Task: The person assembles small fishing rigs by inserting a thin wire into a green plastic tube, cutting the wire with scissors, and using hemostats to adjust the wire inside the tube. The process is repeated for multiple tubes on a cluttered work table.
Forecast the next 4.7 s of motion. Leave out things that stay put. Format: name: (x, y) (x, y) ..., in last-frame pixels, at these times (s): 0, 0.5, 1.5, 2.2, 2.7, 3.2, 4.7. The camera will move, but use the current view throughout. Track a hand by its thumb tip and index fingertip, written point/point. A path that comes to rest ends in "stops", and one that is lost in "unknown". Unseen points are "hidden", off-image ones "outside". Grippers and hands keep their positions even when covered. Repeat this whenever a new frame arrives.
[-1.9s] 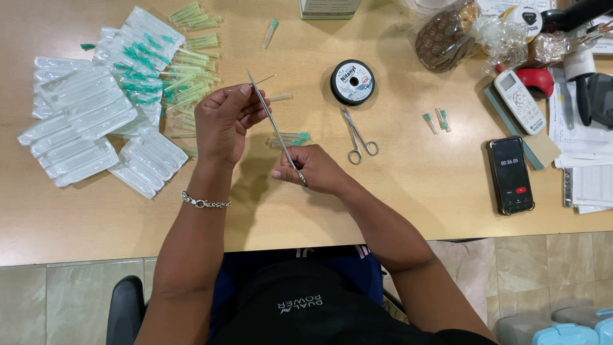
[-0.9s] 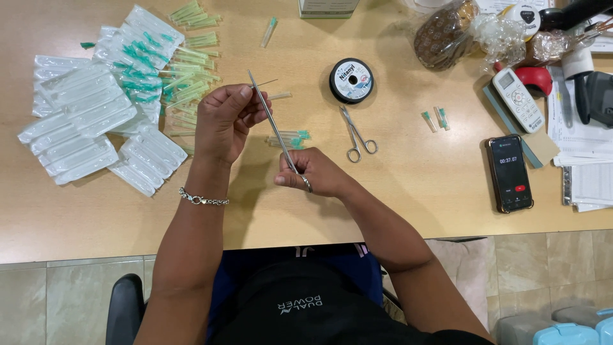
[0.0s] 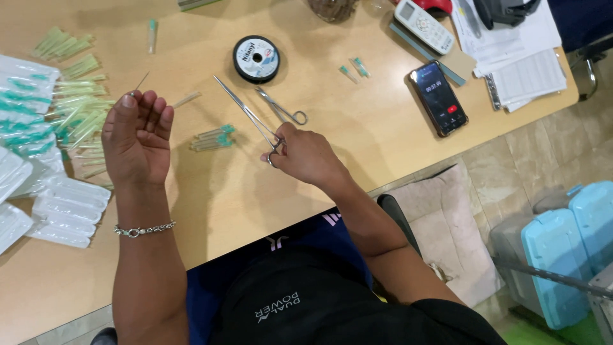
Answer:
long steel hemostat: (251, 117) (259, 126) (265, 131) stops
thin metal needle: (142, 81) (187, 99) (221, 114) (366, 50) (224, 101) hidden (223, 133)
left hand: (130, 98)/(139, 98) (173, 111)/(183, 108) (210, 121)/(218, 121) outside (54, 129)/(10, 107) (206, 138)/(203, 136) (221, 142)/(221, 140)
right hand: (264, 159)/(281, 146) (272, 153)/(284, 137) (227, 106)/(223, 104) (351, 50)/(348, 60) (231, 101)/(231, 102) (215, 132)/(227, 130) (220, 121)/(219, 124)

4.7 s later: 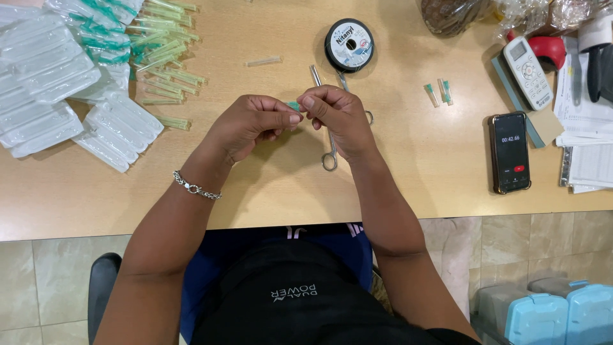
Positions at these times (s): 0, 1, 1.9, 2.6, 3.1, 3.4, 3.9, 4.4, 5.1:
long steel hemostat: (329, 120) (329, 120) (329, 120) (329, 120) (329, 120) (329, 120) (331, 120) (340, 127) (306, 134)
thin metal needle: (302, 111) (299, 113) (302, 114) (303, 114) (303, 115) (295, 100) (273, 79) (274, 81) (297, 110)
left hand: (299, 120)/(297, 117) (301, 121)/(298, 118) (303, 123)/(300, 118) (302, 123)/(300, 119) (301, 121)/(298, 116) (289, 104)/(286, 101) (269, 82)/(271, 80) (274, 85)/(275, 83) (297, 111)/(296, 111)
right hand: (305, 98)/(301, 100) (300, 104)/(299, 107) (303, 100)/(301, 105) (305, 98)/(303, 103) (310, 96)/(303, 97) (342, 129)/(355, 110) (344, 168)/(362, 137) (341, 178)/(359, 161) (344, 177)/(293, 183)

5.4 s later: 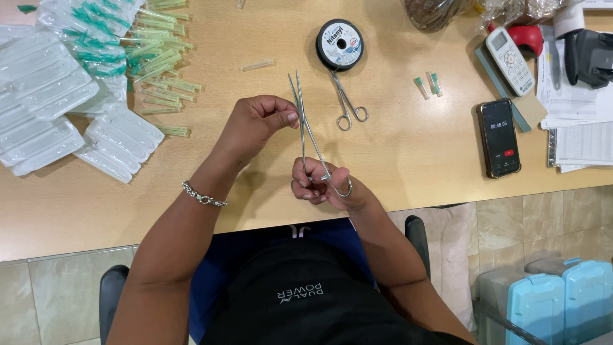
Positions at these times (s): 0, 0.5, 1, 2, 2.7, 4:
long steel hemostat: (307, 136) (309, 136) (309, 136) (309, 146) (309, 136) (326, 149)
thin metal needle: (299, 112) (299, 114) (298, 113) (283, 91) (299, 110) (292, 106)
left hand: (300, 113)/(299, 112) (298, 117)/(299, 111) (296, 115)/(299, 110) (286, 99)/(287, 94) (299, 117)/(300, 110) (291, 109)/(293, 103)
right hand: (353, 171)/(302, 184) (354, 170)/(310, 185) (342, 170)/(315, 189) (359, 182)/(301, 197) (361, 166)/(305, 189) (352, 204)/(333, 199)

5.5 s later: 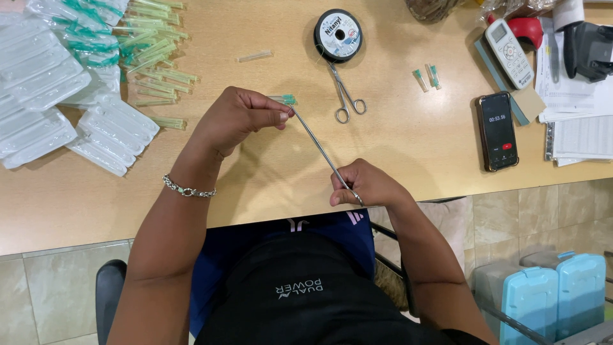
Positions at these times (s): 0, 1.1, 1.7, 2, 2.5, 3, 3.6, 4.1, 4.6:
long steel hemostat: (326, 157) (397, 116) (355, 146) (323, 159) (326, 154) (326, 156) (325, 159) (386, 127) (392, 113)
thin metal needle: (290, 109) (289, 102) (288, 102) (288, 107) (291, 109) (291, 109) (291, 110) (285, 97) (280, 91)
left hand: (290, 121)/(291, 110) (283, 111)/(289, 93) (283, 107)/(285, 97) (288, 112)/(289, 104) (290, 116)/(292, 107) (290, 117)/(292, 106) (290, 116)/(294, 106) (278, 105)/(285, 89) (276, 95)/(281, 84)
right hand: (329, 203)/(342, 199) (391, 155)/(412, 147) (360, 207)/(364, 183) (337, 215)/(338, 193) (335, 207)/(340, 193) (331, 205)/(339, 193) (331, 209)/(338, 196) (385, 174)/(399, 160) (391, 141)/(406, 121)

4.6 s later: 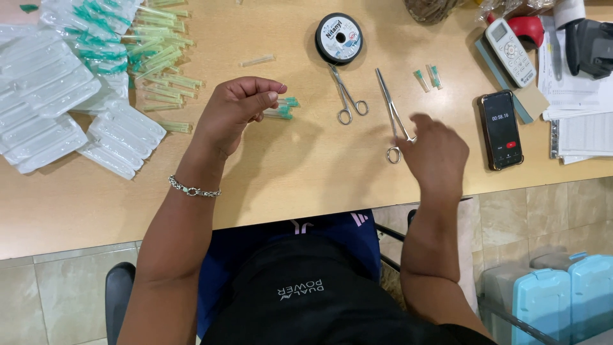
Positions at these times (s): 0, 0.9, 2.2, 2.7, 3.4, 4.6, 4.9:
thin metal needle: (282, 92) (287, 96) (277, 90) (296, 99) (267, 73) (280, 87) (270, 73)
left hand: (278, 96)/(283, 85) (285, 102)/(289, 100) (268, 85)/(273, 74) (286, 108)/(294, 96) (270, 86)/(275, 69) (280, 97)/(284, 82) (275, 85)/(277, 67)
right hand: (393, 140)/(407, 120) (292, 83)/(288, 87) (282, 98)/(285, 96) (296, 85)/(292, 88) (286, 94)/(286, 96) (293, 84)/(292, 86) (284, 92)/(285, 97)

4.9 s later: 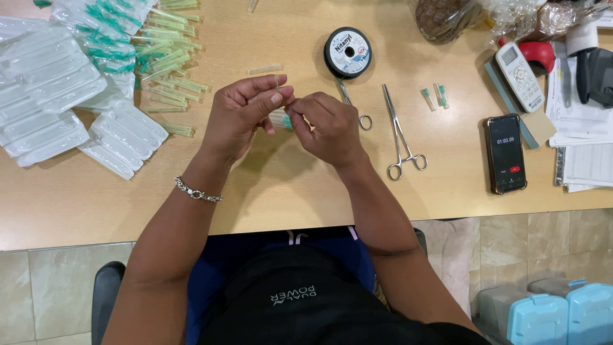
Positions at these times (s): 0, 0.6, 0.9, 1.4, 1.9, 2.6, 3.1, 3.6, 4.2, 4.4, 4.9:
thin metal needle: (278, 86) (293, 98) (296, 105) (294, 114) (292, 129) (292, 111) (292, 114) (287, 112) (286, 116) stops
left hand: (281, 98)/(285, 80) (286, 104)/(293, 93) (287, 111)/(296, 104) (292, 122)/(288, 105) (296, 136)/(292, 105) (291, 120)/(286, 97) (288, 118)/(284, 100) (286, 119)/(281, 98) (281, 124)/(280, 99) (280, 126)/(277, 101) (281, 123)/(275, 98)
right hand: (290, 105)/(291, 110) (300, 101)/(297, 107) (311, 95)/(308, 101) (303, 112)/(297, 77) (294, 134)/(288, 117) (299, 106)/(300, 106) (289, 127)/(283, 93) (286, 128)/(280, 104) (288, 120)/(284, 112) (288, 121)/(283, 116) (287, 116)/(288, 117)

